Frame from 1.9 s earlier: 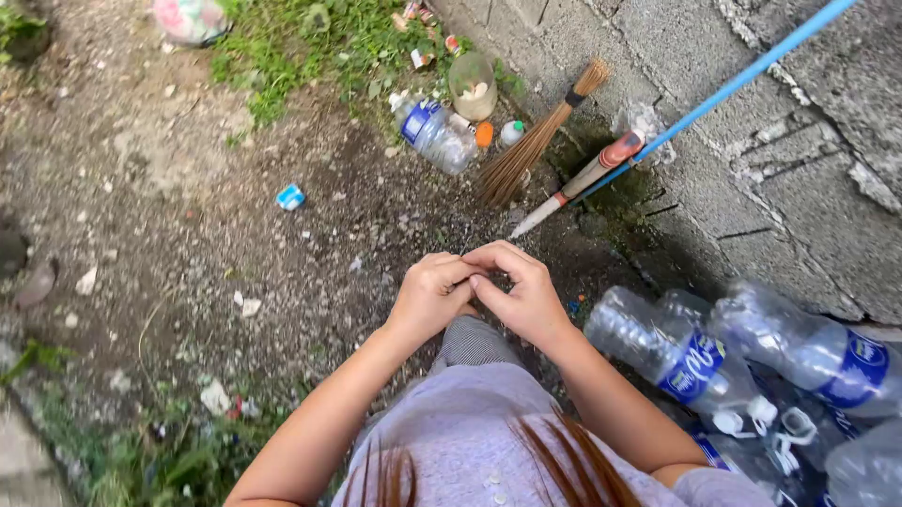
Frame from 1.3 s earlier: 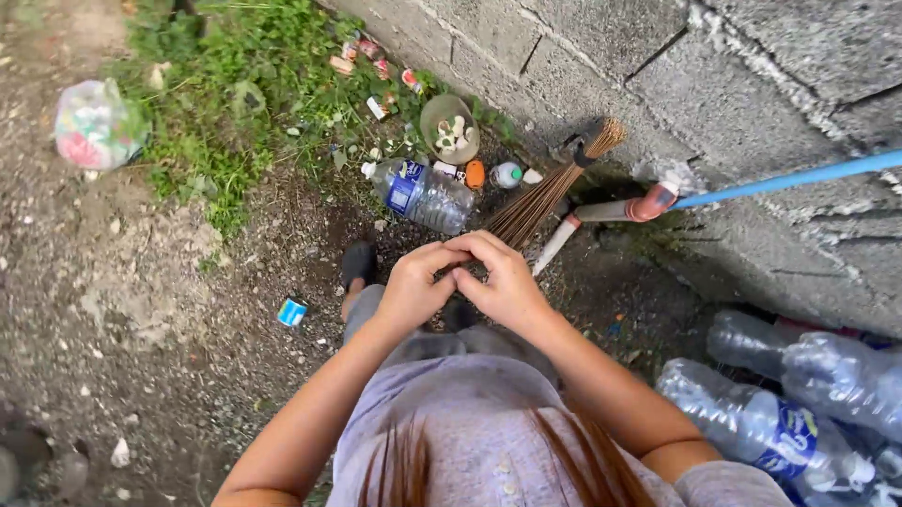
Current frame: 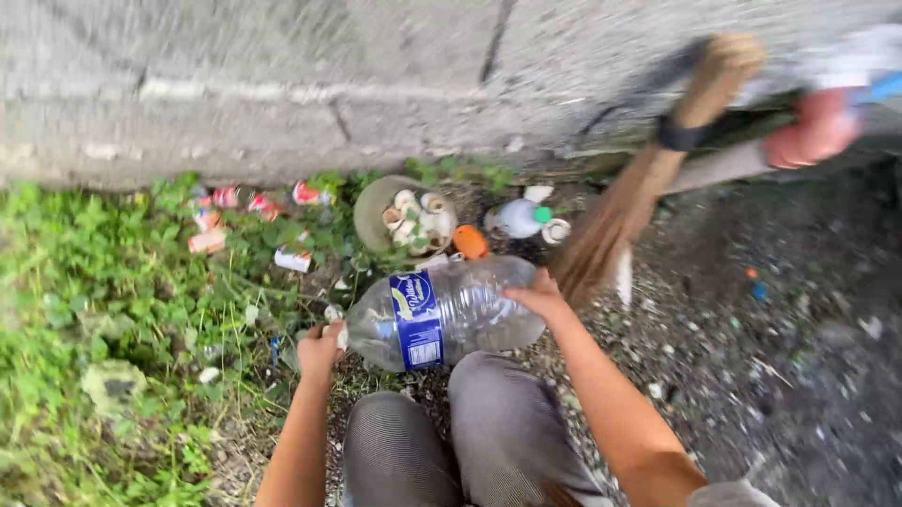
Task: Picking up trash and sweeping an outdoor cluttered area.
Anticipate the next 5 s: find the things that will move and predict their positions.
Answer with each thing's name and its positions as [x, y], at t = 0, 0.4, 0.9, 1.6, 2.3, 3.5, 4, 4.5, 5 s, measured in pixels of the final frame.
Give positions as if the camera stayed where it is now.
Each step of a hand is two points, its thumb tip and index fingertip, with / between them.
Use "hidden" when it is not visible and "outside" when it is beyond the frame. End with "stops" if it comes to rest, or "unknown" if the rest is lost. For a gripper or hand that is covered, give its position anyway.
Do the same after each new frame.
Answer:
large clear water bottle with blue label: [441, 314] outside hidden hidden outside hidden hidden hidden hidden
left hand: [340, 320]/[335, 323] [529, 375]/[531, 343] outside outside outside outside unknown
right hand: [502, 292]/[540, 272] outside unknown

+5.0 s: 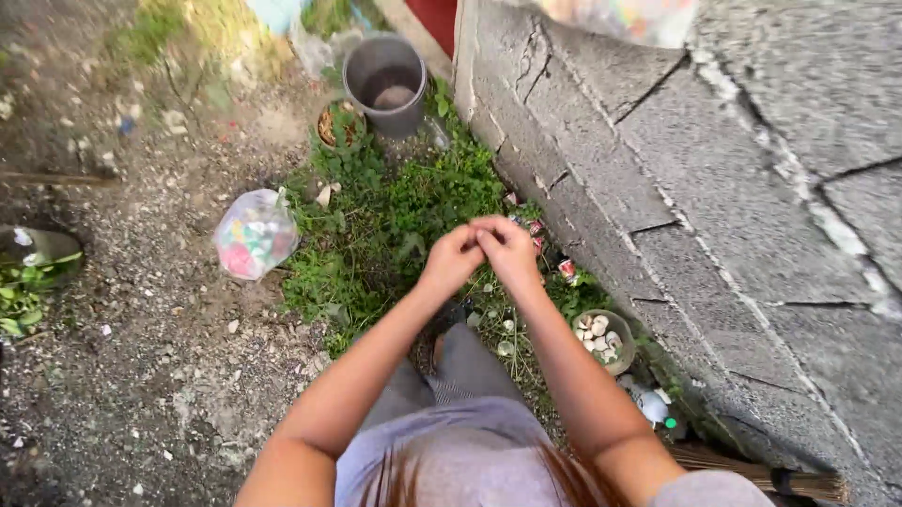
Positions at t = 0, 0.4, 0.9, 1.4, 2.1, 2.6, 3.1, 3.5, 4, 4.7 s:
gray plastic bucket: [386, 85] [386, 85] [386, 85] [380, 74] [451, 176] [443, 208] [449, 209] [461, 228] stops
white and blue can: [525, 282] [525, 282] [525, 282] [525, 282] [525, 282] [525, 282] [525, 282] [531, 286] [496, 245] [485, 248]
left hand: [485, 244]/[486, 238] [447, 177]/[450, 170] [432, 150]/[433, 149] [382, 107]/[388, 111] [417, 194]/[424, 191] [408, 200]/[406, 206] [415, 211]/[414, 217] [435, 218]/[430, 208] [461, 313]/[461, 312] [524, 285]/[527, 283]
right hand: [482, 232]/[476, 225] [441, 161]/[438, 155] [468, 195]/[469, 187] [495, 236]/[496, 231] [509, 262]/[510, 254] [522, 292]/[537, 281] [528, 298]/[542, 286] [532, 298]/[542, 288] [489, 255]/[503, 246] [549, 281]/[568, 275]

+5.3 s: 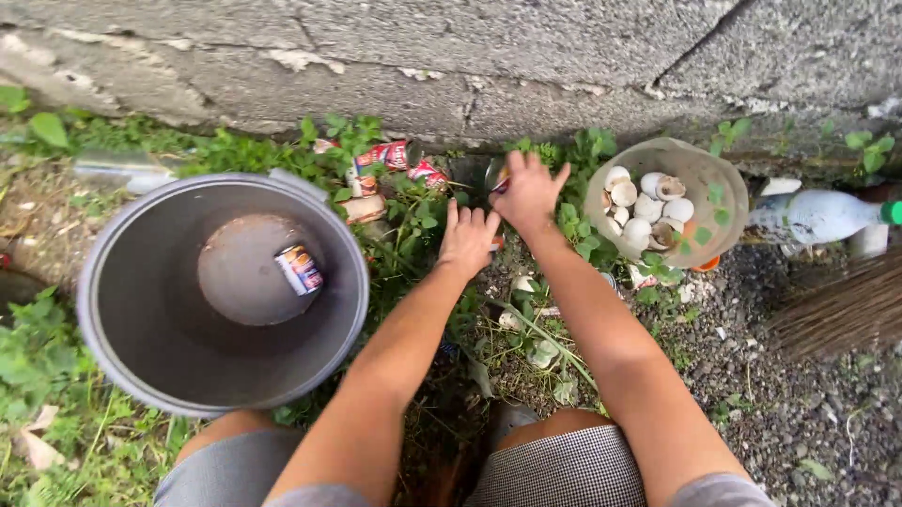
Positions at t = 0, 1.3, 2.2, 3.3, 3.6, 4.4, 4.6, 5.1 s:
orange can: [490, 239] [229, 298] stops
yellow and red can: [503, 177] [262, 322] stops
red and pink patterned can: [428, 176] [451, 176] [426, 188] hidden hidden [281, 298] stops
dark blue can: hidden [510, 201] [521, 171] [313, 257] [244, 286] stops
red can with white lettering: [388, 156] [388, 156] [388, 156] [401, 162] [399, 168] [434, 182] [427, 185] [356, 131]
white can with blue and orange print: [362, 180] [362, 180] [362, 180] [364, 188] [375, 179] [404, 176] [395, 182] [265, 208]
left hand: [484, 254]/[488, 218] [445, 175]/[444, 173] [440, 175]/[432, 166] [396, 197]/[392, 203] [374, 185]/[359, 178] [424, 203]/[393, 194] [413, 203]/[387, 202] [255, 267]/[207, 262]
right hand: [494, 199]/[513, 162] [524, 193]/[524, 188] [524, 197]/[524, 176] [397, 176]/[418, 147] [392, 180]/[411, 152] [423, 204]/[438, 179] [422, 218]/[413, 186] [353, 163]/[347, 131]

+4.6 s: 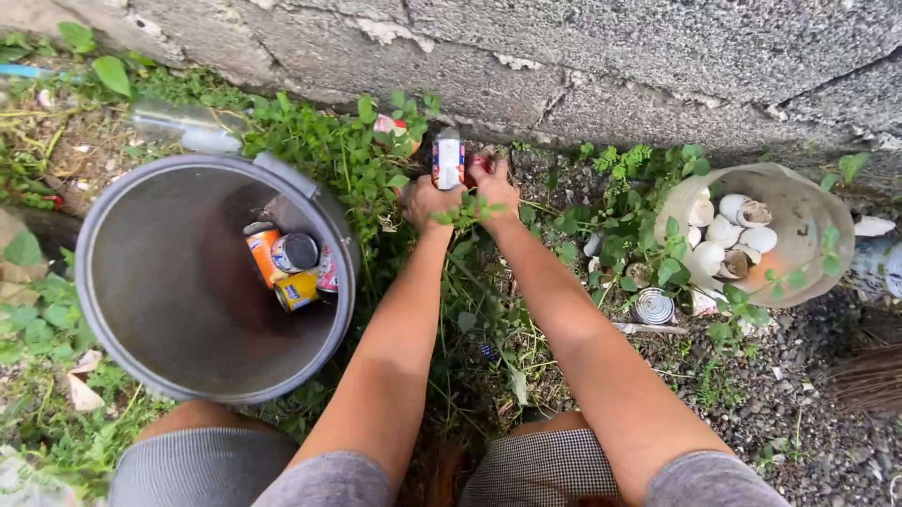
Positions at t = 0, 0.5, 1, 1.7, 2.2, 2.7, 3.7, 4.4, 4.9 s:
red can with white lettering: [479, 168] [421, 107] [341, 174] [234, 264] stops
white can with blue and orange print: [448, 161] [337, 174] [279, 236] [289, 226] stops
faded beige and red can: [416, 197] [416, 197] [415, 195] [412, 193] [431, 180] [375, 265] [489, 287] [353, 258] [267, 239]
red sardine can: hidden hidden hidden hidden [403, 256] [379, 297] [440, 285] [360, 283] [285, 282]
left hand: [467, 187]/[438, 182] [322, 253]/[268, 239] [323, 273]/[308, 259] [420, 296]/[409, 285] [424, 273]/[389, 261] [396, 314]/[356, 317] [455, 319]/[392, 289] [315, 294]/[279, 239] [517, 226]/[499, 190]
right hand: [474, 204]/[469, 168] [430, 144]/[429, 107] [357, 189]/[350, 174] [427, 209]/[414, 177] [419, 212]/[439, 182] [386, 288]/[371, 272] [519, 356]/[437, 297] [341, 267]/[356, 230] [503, 254]/[493, 241]

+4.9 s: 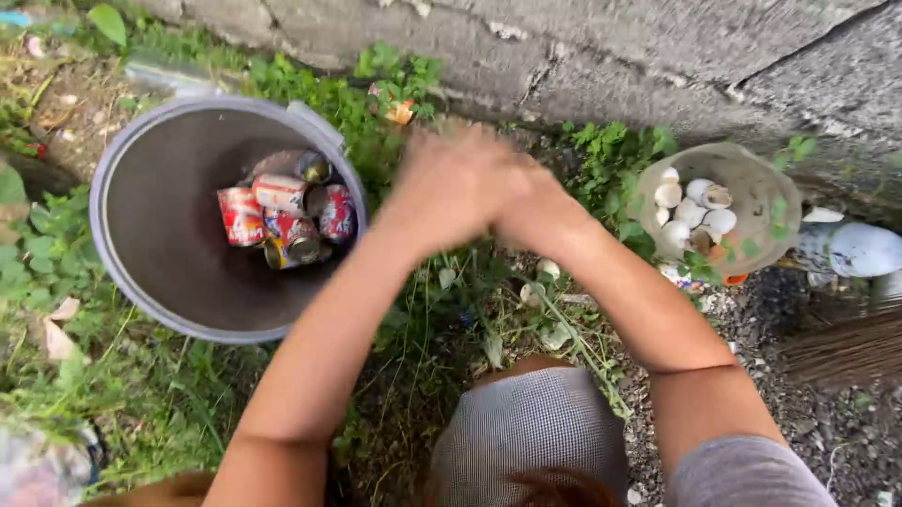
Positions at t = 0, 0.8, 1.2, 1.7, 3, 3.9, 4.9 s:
clear glass bottle: [176, 77] [176, 77] [176, 77] [176, 77] hidden hidden [95, 86]
red, orange and yellow can: [396, 107] [405, 130] [392, 143] [310, 183] hidden hidden [309, 227]
silver-topped can: [616, 283] [616, 283] [616, 283] [616, 283] [587, 266] [240, 249] [234, 266]
white can with purple and orange print: [682, 277] [682, 277] [682, 277] [682, 277] [679, 287] [279, 244] [268, 281]
left hand: [525, 176]/[509, 147] [439, 215]/[424, 185] [438, 229]/[437, 210] [329, 223]/[324, 214] [611, 283]/[604, 278] [246, 299]/[165, 255] [72, 76]/[84, 67]
right hand: [506, 212]/[497, 201] [411, 150]/[424, 120] [405, 167]/[415, 136] [335, 229]/[350, 164] [656, 314]/[663, 290] [285, 294]/[243, 242] outside

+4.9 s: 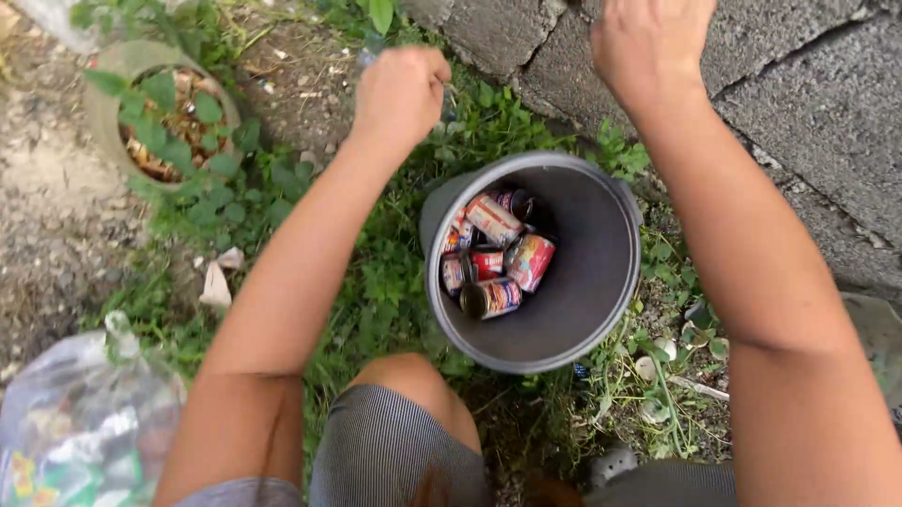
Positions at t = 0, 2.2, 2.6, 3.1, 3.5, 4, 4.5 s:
gray plastic bucket: [531, 262] [531, 262] [513, 248] [473, 205] [719, 369] outside outside
clear glass bottle: [402, 77] [392, 97] [524, 225] [503, 222] [831, 391] outside outside
left hand: [433, 79]/[446, 75] [490, 127]/[470, 76] [544, 286]/[575, 253] [533, 268]/[567, 237] outside unknown
right hand: [623, 35]/[626, 19] [566, 142]/[573, 80] [613, 276]/[628, 216] [583, 261]/[582, 242] outside outside outside

